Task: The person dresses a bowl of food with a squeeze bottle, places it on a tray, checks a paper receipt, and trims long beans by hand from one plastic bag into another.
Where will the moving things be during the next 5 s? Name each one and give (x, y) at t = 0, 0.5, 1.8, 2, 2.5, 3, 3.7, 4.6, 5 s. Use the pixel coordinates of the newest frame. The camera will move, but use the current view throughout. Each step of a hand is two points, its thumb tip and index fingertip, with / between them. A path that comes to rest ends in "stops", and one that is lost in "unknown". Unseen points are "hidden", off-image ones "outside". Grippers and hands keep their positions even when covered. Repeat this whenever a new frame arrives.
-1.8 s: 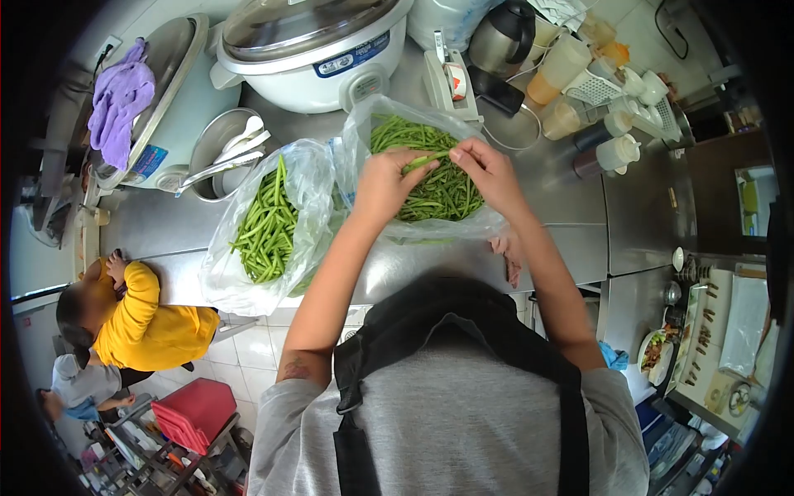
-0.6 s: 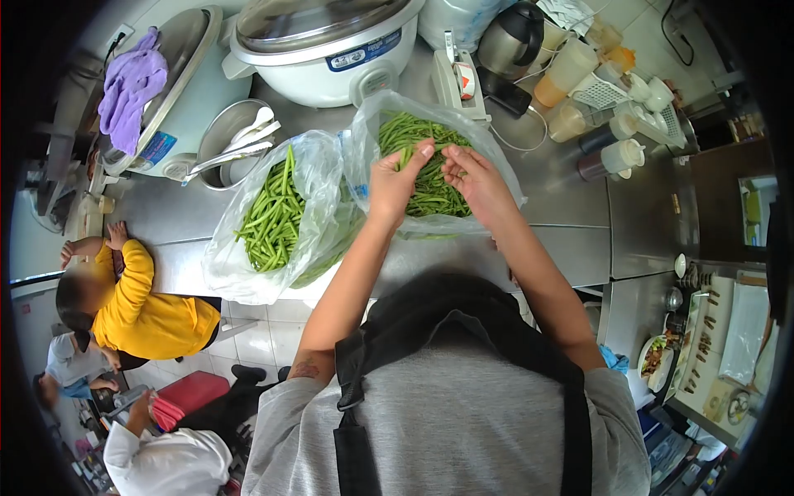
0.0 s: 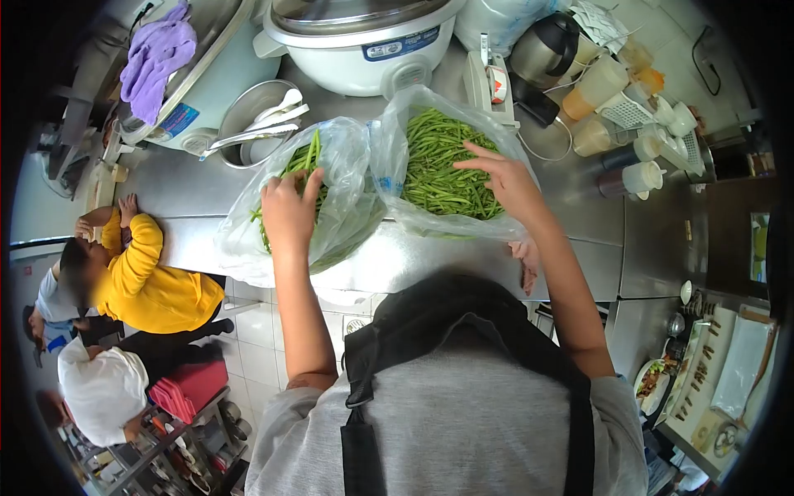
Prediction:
left hand: (320, 172)/(301, 185) (349, 135)/(332, 130) (466, 152)/(457, 149) (458, 156)/(450, 154) (453, 168)/(446, 165) (341, 166)/(332, 144) (484, 193)/(482, 182) (462, 183)/(460, 166) (439, 192)/(437, 177)
right hand: (488, 170)/(462, 165) (474, 191)/(483, 188) (462, 179)/(462, 181) (462, 179)/(461, 183) (489, 162)/(475, 163) (552, 142)/(480, 140) (569, 147)/(487, 133) (493, 205)/(502, 204) (491, 186)/(495, 181)

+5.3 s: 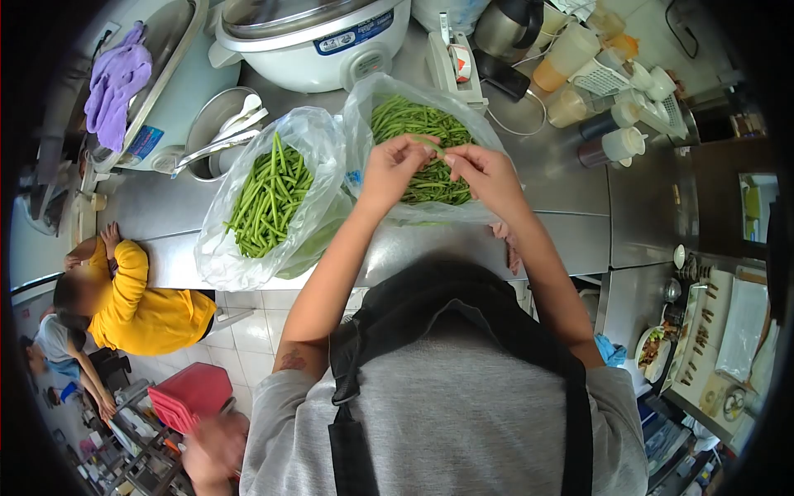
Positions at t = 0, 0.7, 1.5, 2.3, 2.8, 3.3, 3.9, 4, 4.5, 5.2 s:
green bean: (434, 149) (440, 162) (424, 160) (423, 141) (333, 157) hidden hidden hidden hidden hidden
green bean: hidden hidden hidden hidden hidden (426, 144) (457, 160) (454, 159) (431, 145) (433, 164)
left hand: (429, 157)/(435, 145) (432, 156)/(436, 141) (421, 138)/(424, 135) (405, 132)/(408, 128) (345, 151)/(341, 141) (409, 168)/(404, 145) (442, 162)/(446, 152) (439, 161)/(446, 149) (434, 153)/(431, 145) (426, 168)/(439, 117)
right hand: (447, 161)/(444, 157) (453, 173)/(455, 173) (444, 174)/(449, 172) (441, 145)/(434, 164) (443, 141)/(446, 143) (437, 143)/(436, 138) (470, 166)/(470, 161) (469, 168)/(470, 162) (456, 157)/(451, 151) (448, 168)/(455, 170)

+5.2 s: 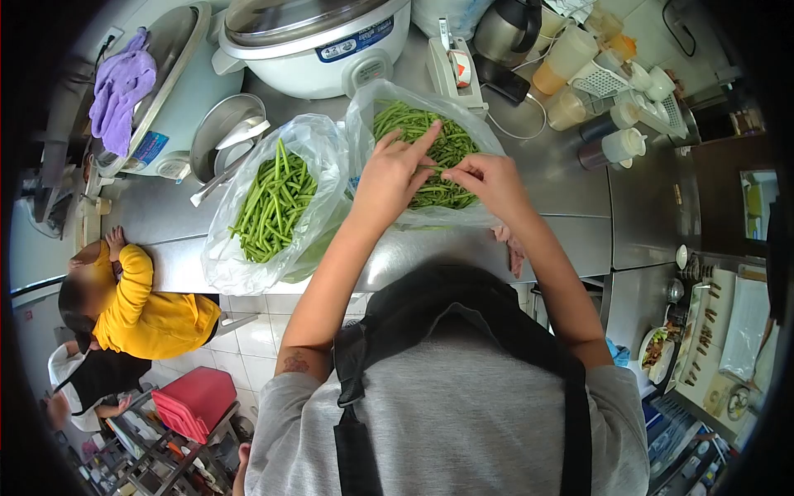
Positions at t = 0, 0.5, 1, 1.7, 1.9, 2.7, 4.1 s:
green bean: (434, 169) (318, 166) hidden hidden hidden hidden hidden
left hand: (428, 173)/(439, 122) (330, 176)/(303, 143) (503, 228)/(520, 212) (428, 162)/(422, 148) (425, 175)/(421, 167) (423, 162)/(427, 152) (418, 155)/(401, 126)
right hand: (449, 173)/(455, 175) (455, 158)/(451, 148) (493, 147)/(486, 136) (480, 144)/(477, 135) (453, 167)/(444, 148) (447, 182)/(456, 184) (440, 187)/(441, 199)

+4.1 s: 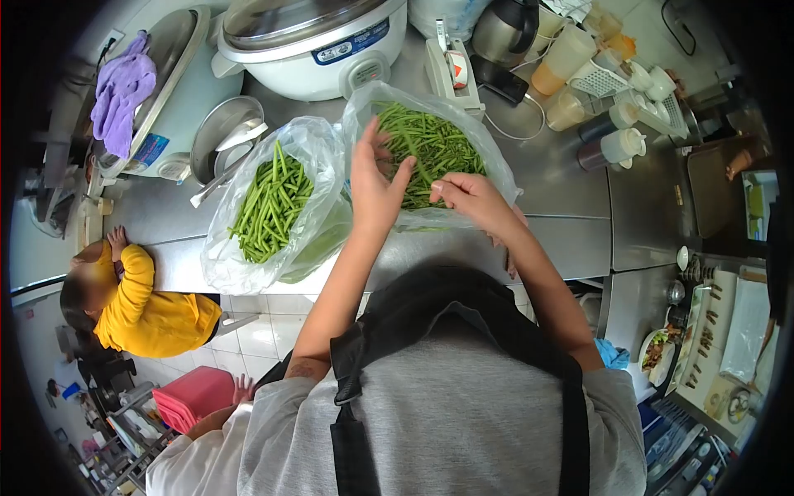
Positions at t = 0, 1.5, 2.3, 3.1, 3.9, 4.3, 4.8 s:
green bean: hidden (416, 154) (430, 167) (420, 151) (316, 160) (262, 169) hidden
left hand: (413, 157)/(396, 128) (395, 160)/(394, 149) (418, 178)/(421, 165) (420, 141)/(414, 138) (406, 177)/(415, 168) (275, 171)/(272, 150) (414, 155)/(421, 139)
right hand: (435, 189)/(436, 200) (443, 171)/(447, 164) (448, 170)/(452, 173) (441, 169)/(451, 179) (402, 217)/(407, 211) (436, 146)/(429, 142) (425, 155)/(427, 150)

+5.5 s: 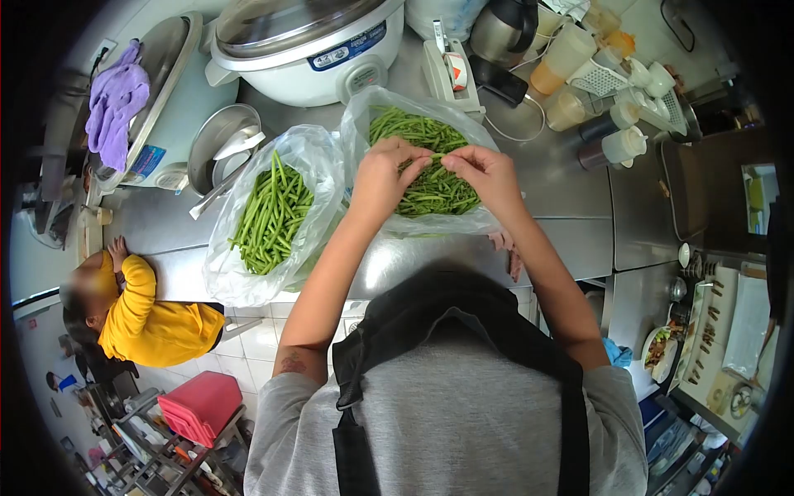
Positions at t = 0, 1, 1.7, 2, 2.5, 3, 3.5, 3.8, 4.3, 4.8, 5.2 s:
green bean: hidden hidden hidden (433, 159) (429, 157) (425, 158) (372, 156) hidden hidden hidden hidden
left hand: (426, 163)/(425, 153) (415, 165)/(421, 159) (413, 167)/(407, 159) (418, 163)/(415, 152) (431, 166)/(425, 159) (430, 161)/(425, 155) (389, 154)/(389, 158) (266, 194)/(262, 203) (432, 176)/(432, 163) (438, 162)/(434, 158) (422, 147)/(420, 144)
right hand: (446, 161)/(446, 160) (442, 159)/(432, 171) (449, 166)/(442, 150) (451, 165)/(453, 158) (456, 151)/(448, 152) (448, 160)/(449, 156) (453, 146)/(438, 148) (445, 156)/(430, 151) (451, 168)/(451, 164) (460, 152)/(450, 153) (447, 169)/(447, 165)

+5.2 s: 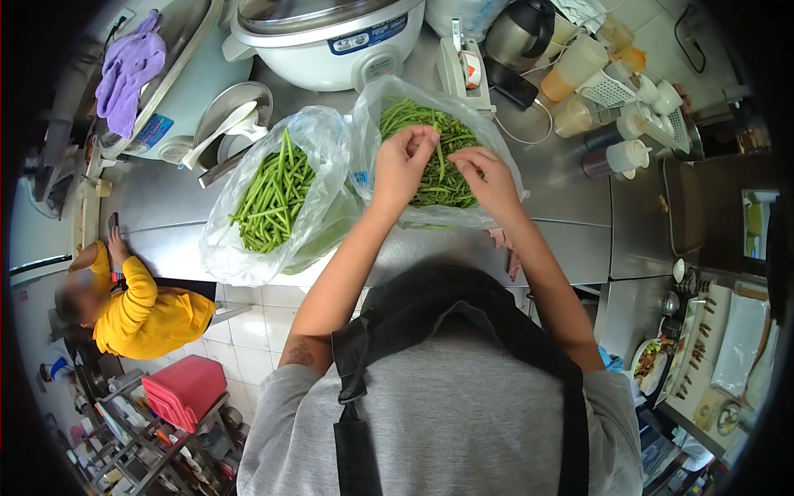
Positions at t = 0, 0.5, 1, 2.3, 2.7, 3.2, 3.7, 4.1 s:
green bean: hidden hidden hidden (450, 155) (428, 153) (438, 153) (303, 119) hidden
left hand: (434, 137)/(431, 135) (432, 157)/(437, 146) (297, 166)/(290, 153) (441, 164)/(445, 154) (431, 141)/(435, 142) (417, 163)/(420, 143) (297, 142)/(291, 131) (420, 169)/(417, 149)
right hand: (456, 161)/(456, 158) (448, 158)/(447, 160) (452, 167)/(447, 159) (460, 159)/(457, 162) (460, 158)/(452, 158) (459, 152)/(447, 161) (431, 182)/(426, 174) (438, 157)/(441, 149)

